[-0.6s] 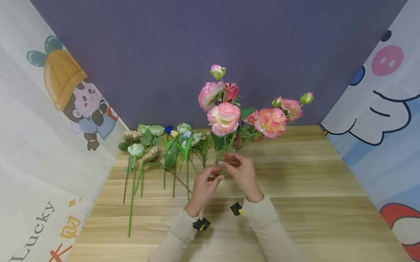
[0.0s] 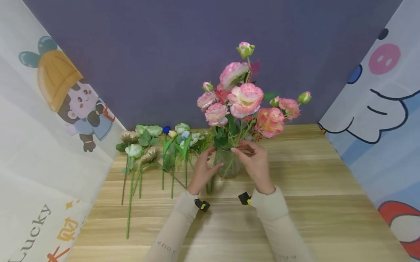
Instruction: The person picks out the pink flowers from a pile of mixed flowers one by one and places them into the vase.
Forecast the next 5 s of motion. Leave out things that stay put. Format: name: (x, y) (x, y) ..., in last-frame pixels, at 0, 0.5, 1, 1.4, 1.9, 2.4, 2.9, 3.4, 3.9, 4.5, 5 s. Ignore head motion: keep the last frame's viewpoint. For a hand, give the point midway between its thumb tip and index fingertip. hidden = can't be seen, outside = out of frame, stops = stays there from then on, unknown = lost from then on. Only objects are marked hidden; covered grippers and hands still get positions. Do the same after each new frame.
pink flower stem with two large blooms and a bud: (241, 111) (248, 104) (253, 95) (257, 91) (261, 80) (262, 75) (263, 71) (263, 70) (244, 83) (237, 106) (235, 115)
left hand: (220, 156) (230, 146) (235, 145) stops
right hand: (236, 147) (241, 140) (242, 133) (245, 130) (247, 120) (249, 113) (251, 108) (250, 107) (241, 118) (237, 137) (236, 142)

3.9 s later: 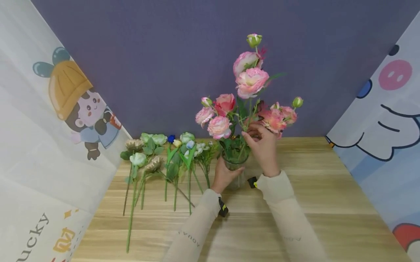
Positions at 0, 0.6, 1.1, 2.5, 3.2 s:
pink flower stem with two large blooms and a bud: (250, 95) (242, 117) (240, 126) (235, 133) (232, 133)
right hand: (247, 129) (242, 149) (241, 154) (239, 157) (238, 158)

